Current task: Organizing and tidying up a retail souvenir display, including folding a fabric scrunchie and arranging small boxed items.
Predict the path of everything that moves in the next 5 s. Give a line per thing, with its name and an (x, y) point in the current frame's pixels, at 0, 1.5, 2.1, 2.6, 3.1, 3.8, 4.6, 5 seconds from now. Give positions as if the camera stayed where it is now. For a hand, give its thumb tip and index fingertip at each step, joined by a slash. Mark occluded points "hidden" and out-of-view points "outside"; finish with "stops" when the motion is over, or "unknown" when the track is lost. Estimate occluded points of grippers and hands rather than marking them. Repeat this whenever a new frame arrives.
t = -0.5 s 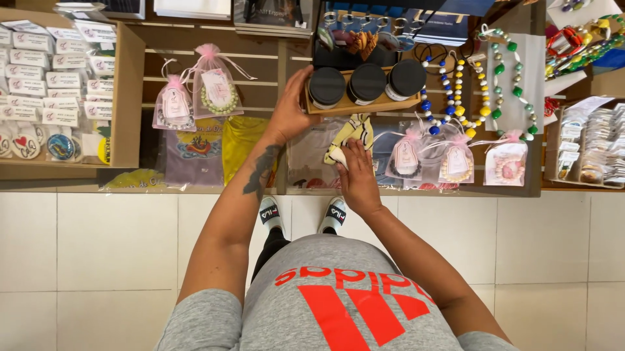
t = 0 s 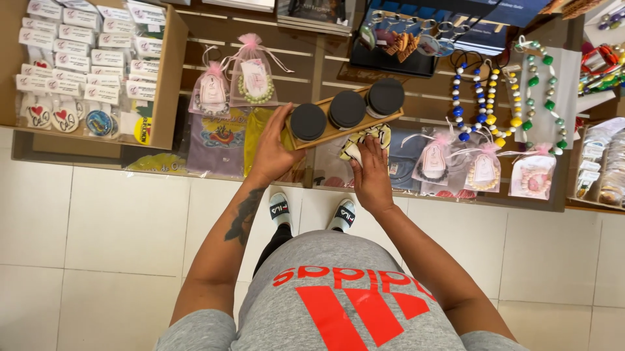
wooden tray with three black-lidded jars: (347, 114) (256, 95) stops
yellow patterned cloth: (365, 143) (401, 101) (331, 122) (337, 101) (371, 101) (340, 104) (352, 104) (376, 102)
left hand: (304, 151)/(290, 104) (350, 159)/(357, 139) (362, 153)/(352, 131) (358, 127)/(354, 112) (387, 130)/(386, 118) (356, 135)/(354, 122) (370, 134)/(370, 121) (388, 134)/(389, 123)
right hand: (352, 161)/(359, 142) (376, 118)/(396, 97) (319, 168)/(326, 132) (322, 151)/(325, 121) (347, 148)/(356, 121) (326, 158)/(324, 130) (335, 156)/(337, 127) (353, 153)/(355, 126)

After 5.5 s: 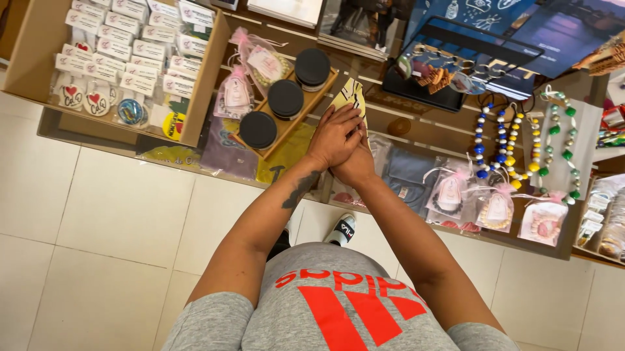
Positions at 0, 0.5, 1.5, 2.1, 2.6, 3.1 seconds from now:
yellow patterned cloth: (349, 103) (325, 87) (400, 121) (407, 124) (387, 113) (363, 104)
black keychain display stand: (432, 76) (432, 76) (432, 76) (400, 81) (344, 99) (319, 102)
left hand: (359, 133)/(360, 120) (336, 119)/(339, 105) (380, 108)/(384, 93) (349, 113)/(352, 106) (315, 139)/(316, 135) (306, 148)/(305, 141)
right hand: (327, 156)/(330, 127) (310, 141)/(309, 113) (365, 146)/(384, 126) (377, 138)/(400, 123) (357, 132)/(377, 114) (338, 129)/(354, 105)

